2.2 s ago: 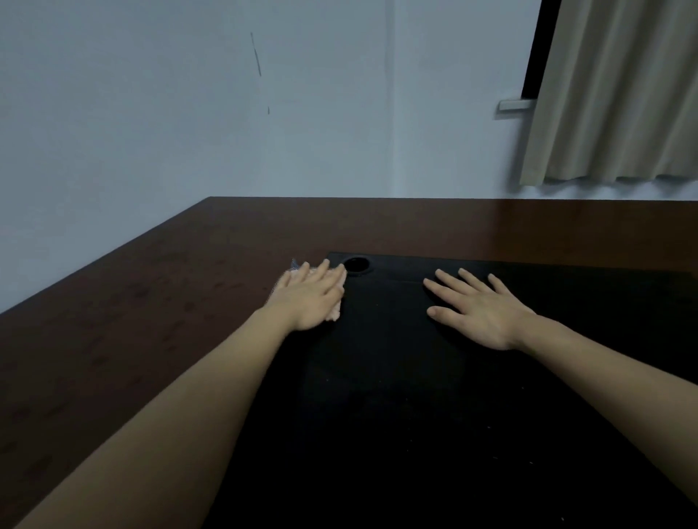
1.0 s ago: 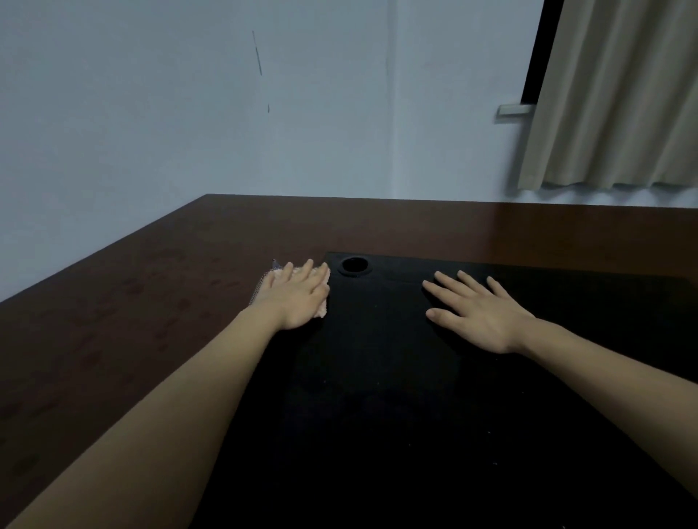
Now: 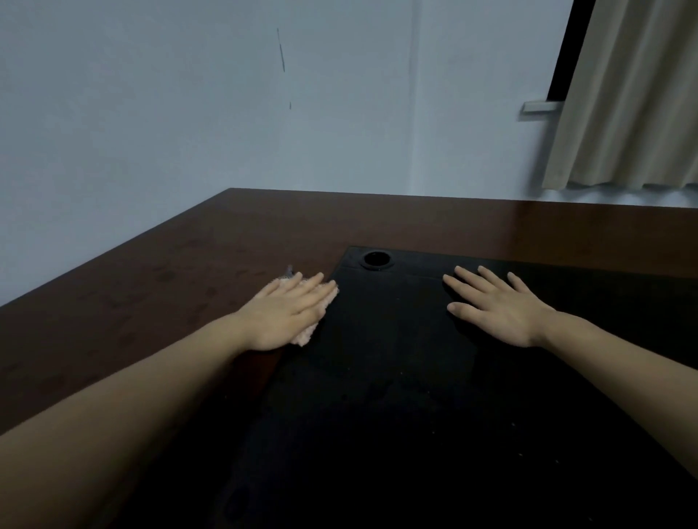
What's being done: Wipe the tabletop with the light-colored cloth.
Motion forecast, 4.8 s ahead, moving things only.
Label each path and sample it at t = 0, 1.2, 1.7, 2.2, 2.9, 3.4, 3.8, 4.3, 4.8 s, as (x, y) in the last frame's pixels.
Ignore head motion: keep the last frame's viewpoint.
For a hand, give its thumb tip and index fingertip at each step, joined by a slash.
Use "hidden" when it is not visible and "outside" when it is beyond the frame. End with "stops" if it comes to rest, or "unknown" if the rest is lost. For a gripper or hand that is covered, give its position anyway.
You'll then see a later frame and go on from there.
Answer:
light-colored cloth with dark trim: (292, 309) (303, 257) (236, 268) (261, 311) (255, 300) (253, 258) (203, 268) (252, 261) (214, 245)
left hand: (320, 304)/(330, 278) (327, 253)/(333, 236) (261, 260)/(266, 244) (286, 304)/(301, 287) (284, 302)/(295, 277) (278, 251)/(283, 235) (227, 272)/(242, 247) (274, 260)/(284, 241) (237, 239)/(240, 225)
right hand: (448, 302)/(444, 274) (360, 278)/(365, 254) (360, 277)/(365, 254) (359, 276)/(364, 253) (358, 275)/(363, 252) (350, 259)/(355, 244) (321, 254)/(319, 241) stops

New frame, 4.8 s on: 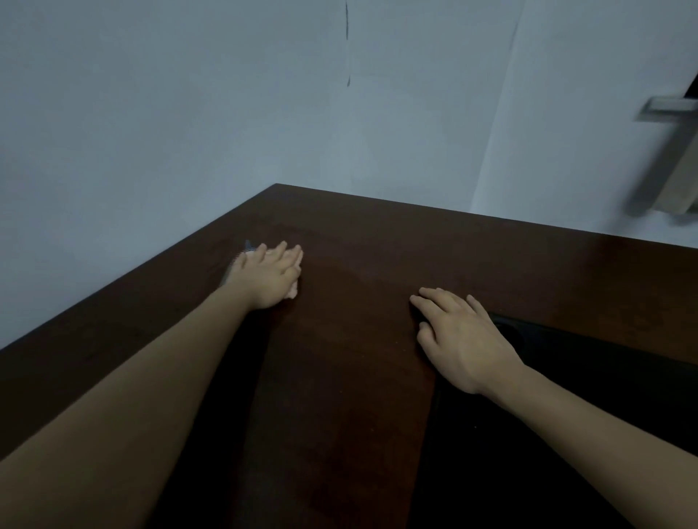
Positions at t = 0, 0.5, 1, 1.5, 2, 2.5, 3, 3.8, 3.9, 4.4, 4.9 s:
light-colored cloth with dark trim: (264, 274) (227, 292) (218, 275) (210, 261) (178, 264) (153, 312) (199, 303) (154, 341) (128, 346) (156, 307) (119, 316)
left hand: (294, 270)/(296, 247) (257, 288)/(269, 261) unknown
right hand: (419, 316)/(410, 291) (372, 311)/(371, 284) (356, 310)/(358, 280) stops

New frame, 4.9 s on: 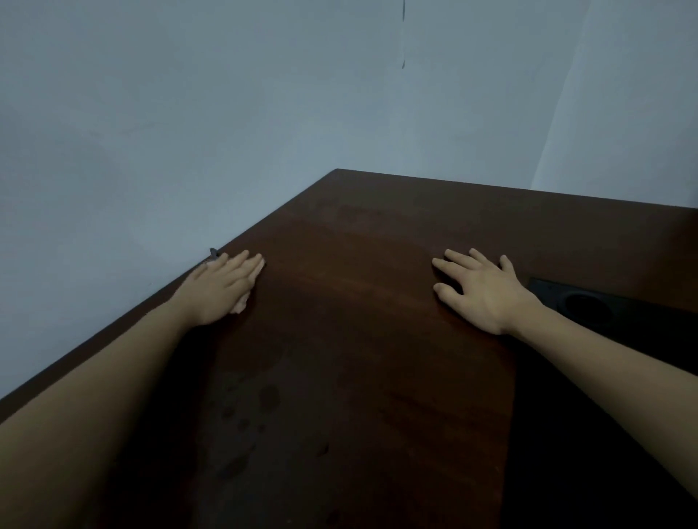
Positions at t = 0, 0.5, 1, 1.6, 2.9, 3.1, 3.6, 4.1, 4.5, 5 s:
light-colored cloth with dark trim: (220, 284) (279, 350) (298, 313) (327, 310) (372, 318) (409, 334) (379, 333) (512, 498) (469, 349) (571, 487)
left hand: (248, 277)/(251, 246) (304, 353)/(331, 315) (330, 308)/(339, 276) (365, 306)/(363, 278) (409, 320)/(408, 290) (449, 340)/(451, 302) (419, 343)/(421, 308) (576, 528)/(601, 453) (522, 350)/(524, 309) (643, 509)/(643, 437)
right hand: (433, 282)/(433, 256) (435, 282)/(435, 258) (433, 279)/(433, 259) (456, 267)/(446, 263) (501, 300)/(492, 268) (503, 300)/(493, 268) (504, 298)/(494, 270) (567, 297)/(548, 276) outside/(672, 315) outside/(667, 315)

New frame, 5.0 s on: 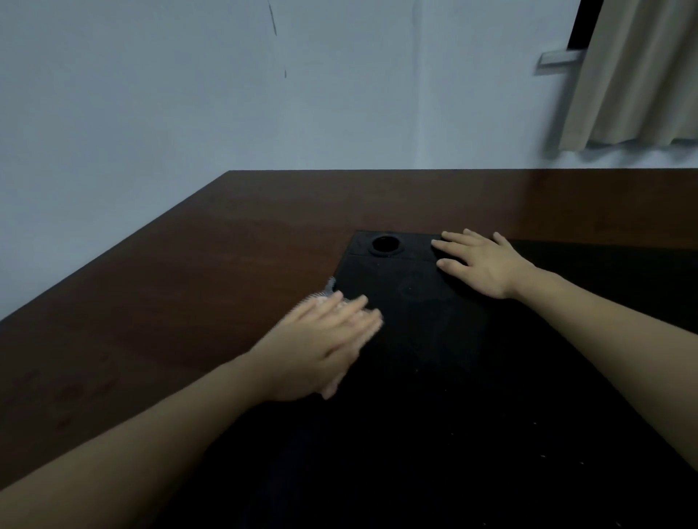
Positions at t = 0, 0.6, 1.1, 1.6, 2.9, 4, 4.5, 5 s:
light-colored cloth with dark trim: (325, 340) (393, 351) (373, 300) (388, 360) (516, 342) (553, 301) (612, 329) (603, 375)
left hand: (355, 339)/(374, 305) (436, 361)/(457, 324) (415, 297)/(422, 267) (433, 365)/(448, 325) (579, 349)/(580, 310) (469, 297)/(472, 270) (479, 296)/(482, 273) (478, 301)/(483, 273)
right hand: (439, 258)/(433, 240) (447, 252)/(434, 241) (442, 253)/(434, 243) (499, 250)/(489, 243) (604, 280)/(589, 268) (509, 304)/(511, 268) (574, 335)/(559, 293) (561, 391)/(532, 335)

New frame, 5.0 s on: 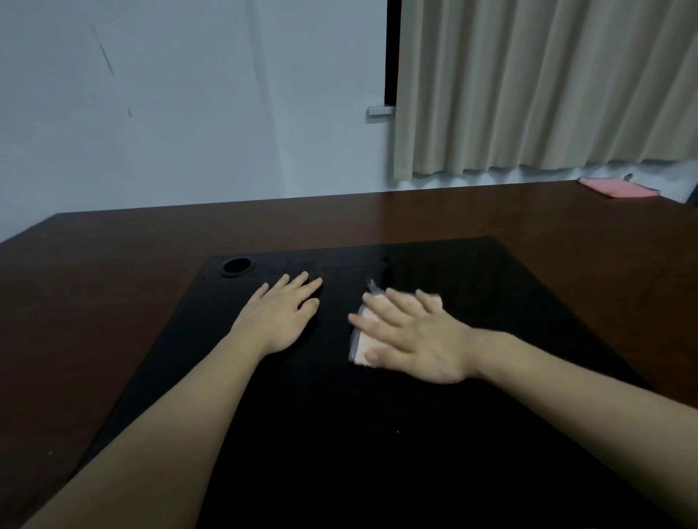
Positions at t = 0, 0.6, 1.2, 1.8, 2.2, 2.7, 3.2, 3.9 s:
light-colored cloth with dark trim: (395, 330) (413, 301) (423, 306) (447, 353) (434, 290) (472, 316) (470, 342) (486, 316)
left hand: (314, 297)/(319, 275) (312, 296)/(317, 274) (314, 298)/(319, 275) (312, 298)/(318, 276) (312, 293)/(316, 267) (367, 286)/(366, 273) (370, 298)/(370, 281) (372, 300)/(371, 280)
right hand: (368, 350)/(350, 313) (372, 298)/(379, 268) (386, 316)/(379, 279) (420, 381)/(388, 326) (397, 301)/(396, 269) (437, 323)/(418, 286) (440, 364)/(413, 313) (450, 327)/(436, 286)

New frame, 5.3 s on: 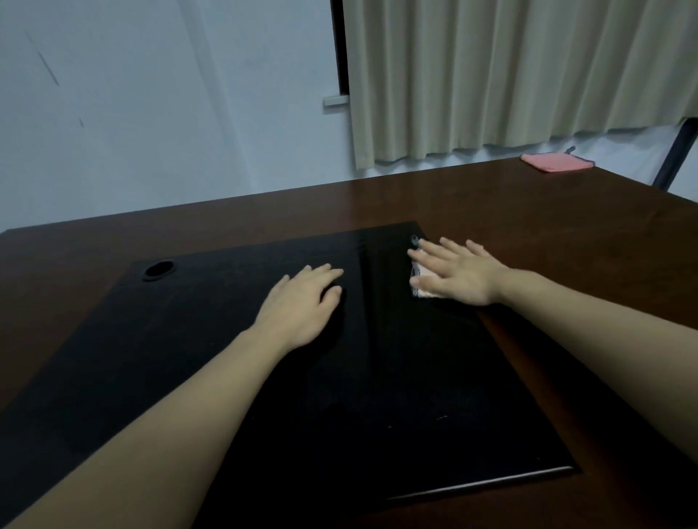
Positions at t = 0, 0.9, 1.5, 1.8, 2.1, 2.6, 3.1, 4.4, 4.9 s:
light-colored cloth with dark trim: (447, 272) (470, 267) (504, 340) (492, 270) (482, 260) (537, 350) (519, 297) (595, 280) (640, 339)
left hand: (336, 284)/(341, 266) (375, 287)/(376, 266) (374, 289)/(376, 267) (374, 289)/(375, 267) (373, 288)/(375, 266) (373, 290)/(375, 269) (375, 289)/(378, 267) (486, 271)/(479, 252) (488, 273)/(479, 252)
right hand: (411, 280)/(410, 250) (435, 272)/(433, 245) (476, 362)/(442, 309) (457, 277)/(450, 248) (449, 267)/(441, 241) (517, 380)/(466, 322) (482, 306)/(470, 270) (557, 282)/(543, 251) (611, 358)/(563, 302)

